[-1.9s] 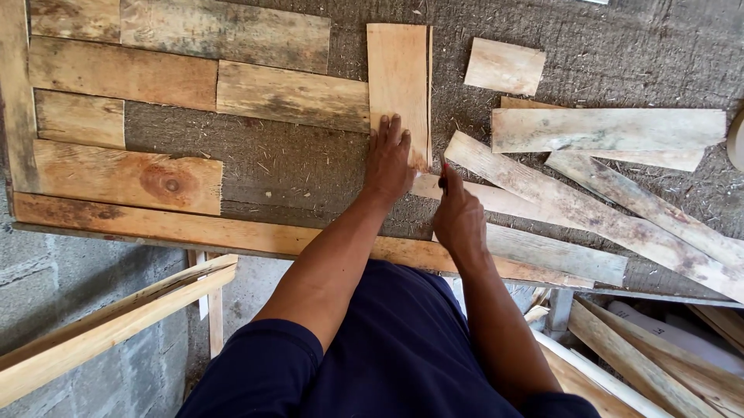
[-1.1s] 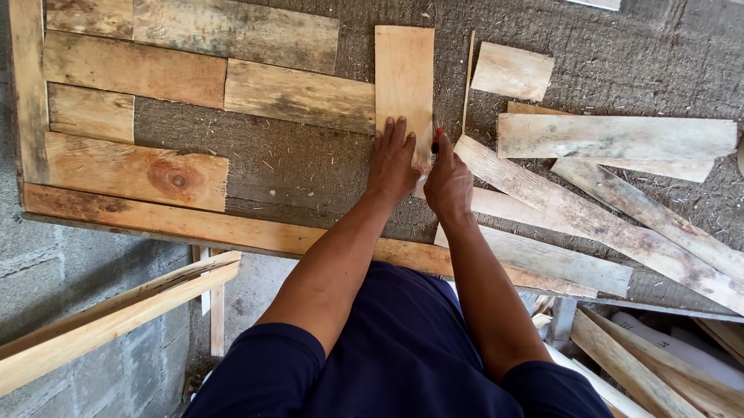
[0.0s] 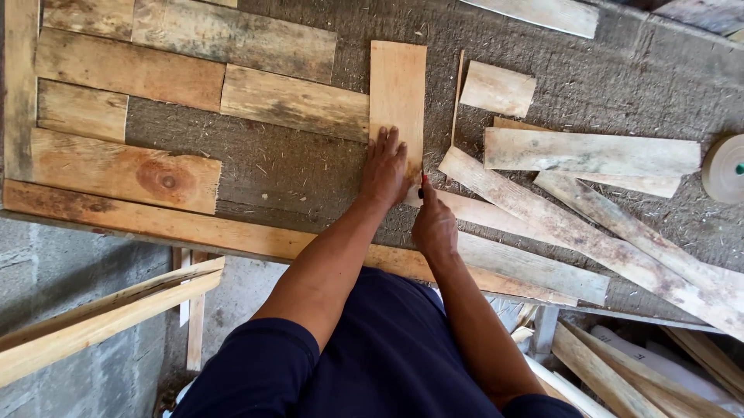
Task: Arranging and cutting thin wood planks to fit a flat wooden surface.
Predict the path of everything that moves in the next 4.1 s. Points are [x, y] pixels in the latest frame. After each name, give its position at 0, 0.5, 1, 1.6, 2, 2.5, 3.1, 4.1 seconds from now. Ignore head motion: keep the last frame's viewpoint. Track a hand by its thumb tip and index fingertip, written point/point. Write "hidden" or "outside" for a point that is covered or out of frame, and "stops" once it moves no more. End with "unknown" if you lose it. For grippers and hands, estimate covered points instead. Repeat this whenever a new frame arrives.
short pale wood plank with a brown corner stain: [396, 113] [404, 111] [404, 113] [337, 155] [288, 204] [301, 172] [292, 165] [292, 165]
red utility knife: [423, 186] [444, 185] [453, 169] [416, 208] [383, 200] [382, 189] [365, 188] [368, 176]
left hand: [416, 175]/[403, 139] [386, 148]/[389, 132] [386, 175]/[381, 163] [372, 229]/[366, 202] [309, 220]/[296, 207] [326, 214]/[340, 172] [348, 201]/[357, 167] [350, 194]/[359, 168]
right hand: [431, 208]/[431, 180] [436, 192]/[441, 189] [428, 181]/[437, 176] [404, 212]/[402, 202] [359, 208]/[364, 208] [358, 196]/[365, 195] [367, 203]/[371, 177] [369, 194]/[375, 163]

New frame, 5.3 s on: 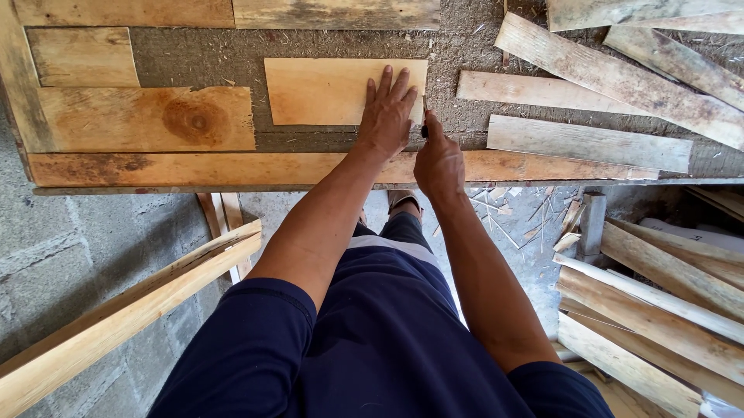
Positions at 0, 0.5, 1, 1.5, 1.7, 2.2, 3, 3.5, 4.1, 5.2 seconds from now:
red utility knife: [425, 125] [425, 136] [431, 102] [425, 93] [425, 93] [423, 91] [426, 116] [427, 150] [421, 102] [421, 116]
right hand: [433, 143]/[431, 113] [430, 157]/[432, 126] [434, 119]/[436, 92] [430, 105]/[434, 76] [429, 107]/[433, 79] [434, 106]/[429, 76] [428, 135]/[423, 107] [431, 164]/[431, 134] [422, 116]/[430, 84] [429, 135]/[420, 111]

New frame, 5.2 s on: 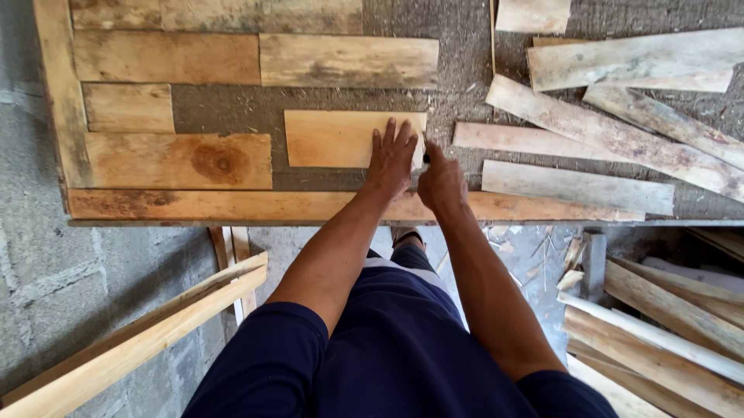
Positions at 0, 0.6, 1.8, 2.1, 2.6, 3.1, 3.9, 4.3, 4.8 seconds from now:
short pale wood plank with a brown corner stain: [355, 139] [355, 139] [358, 137] [356, 144] [356, 144] [356, 144] [356, 144] [364, 147] [383, 147]
red utility knife: [427, 153] [428, 144] [433, 155] [438, 148] [427, 141] [426, 142] [457, 163] [460, 164] [503, 126]
left hand: [400, 166]/[413, 130] [402, 166]/[415, 137] [411, 168]/[419, 135] [404, 164]/[415, 139] [403, 160]/[413, 143] [401, 160]/[410, 139] [411, 160]/[414, 131] [395, 175]/[391, 114] [401, 180]/[410, 119]
right hand: [434, 171]/[426, 149] [433, 157]/[438, 130] [436, 176]/[432, 148] [444, 166]/[445, 139] [431, 152]/[434, 127] [431, 156]/[434, 128] [456, 179]/[462, 150] [461, 180]/[469, 152] [501, 154]/[508, 121]

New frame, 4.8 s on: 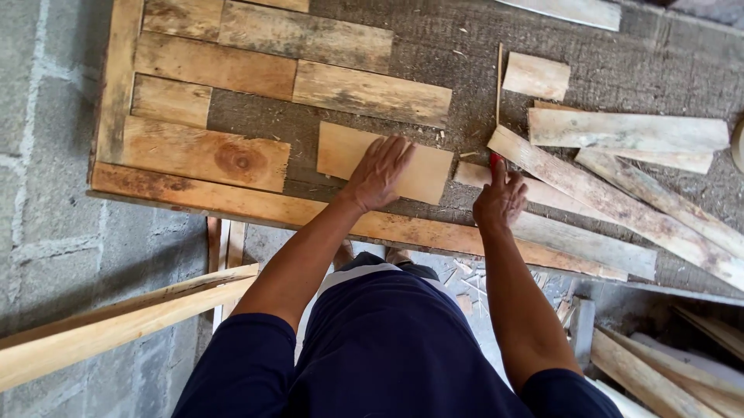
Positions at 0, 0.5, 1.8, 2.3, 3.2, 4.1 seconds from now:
short pale wood plank with a brown corner stain: [384, 163] [369, 157] [338, 166] stops
left hand: [395, 195]/[412, 140] [382, 172]/[384, 155] [256, 172]/[247, 149] [259, 172]/[246, 149] [258, 172]/[246, 148] [209, 141]/[180, 123]
right hand: [490, 187]/[499, 159] [427, 185]/[412, 191] [391, 155]/[383, 149] [389, 152]/[397, 148] [392, 173]/[396, 166] [397, 169]/[404, 164]

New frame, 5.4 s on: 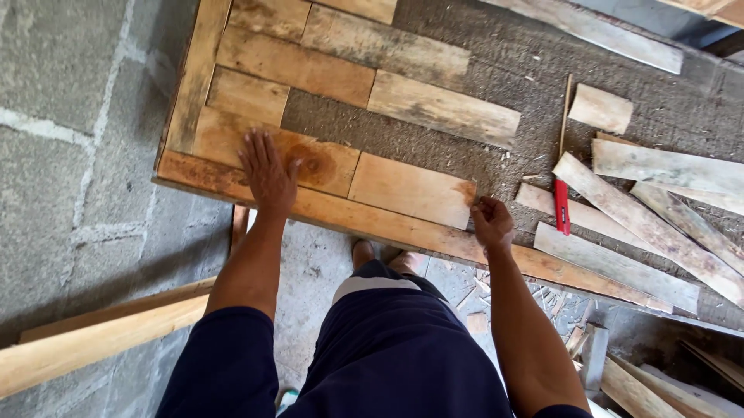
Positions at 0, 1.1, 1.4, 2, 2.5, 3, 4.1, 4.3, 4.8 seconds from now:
short pale wood plank with a brown corner stain: [412, 190] [436, 203] [440, 180] [416, 197] [417, 194] [405, 187] stops
left hand: [300, 157]/[264, 131] [408, 163]/[390, 148] [435, 146]/[418, 134] [406, 162]/[384, 154] [400, 166]/[378, 146] [243, 138]/[222, 118] [234, 130]/[204, 105] stops
right hand: [474, 207]/[481, 199] [477, 203]/[484, 199] [491, 196]/[490, 194] [474, 208]/[484, 201] [469, 204]/[478, 201] [353, 148]/[361, 141] [292, 127]/[295, 113] [292, 127]/[297, 115] [301, 120]/[311, 108]

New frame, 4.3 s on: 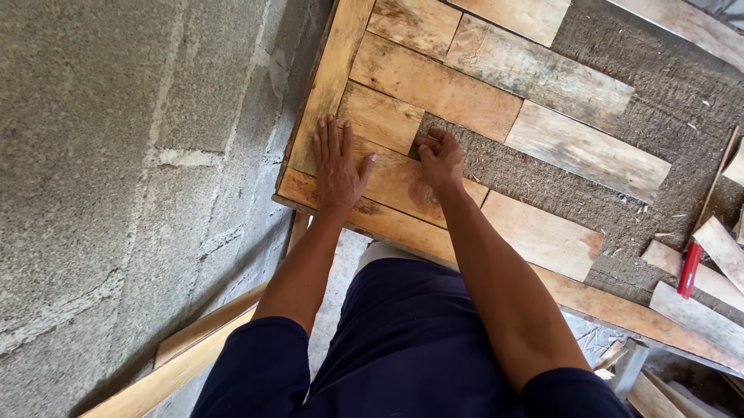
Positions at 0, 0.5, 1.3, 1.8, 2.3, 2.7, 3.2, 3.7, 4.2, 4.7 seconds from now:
red utility knife: [689, 269] [689, 269] [689, 269] [689, 269] [689, 269] [689, 269] [689, 269] [689, 269] [703, 243] [658, 220]
left hand: [374, 152]/[344, 120] [375, 150]/[345, 121] [433, 156]/[411, 116] [433, 231]/[416, 193] [440, 234]/[410, 205] [438, 233]/[407, 210] [434, 237]/[405, 212] [438, 225]/[412, 197] [438, 218]/[410, 191] [422, 225]/[390, 205]
right hand: [424, 146]/[429, 130] [442, 146]/[452, 130] [516, 211]/[524, 196] [579, 230]/[590, 218] [655, 235]/[660, 223] [647, 233]/[648, 221] [667, 243]/[666, 232] [737, 272]/outside [689, 249]/[714, 242] [652, 230]/[652, 221]

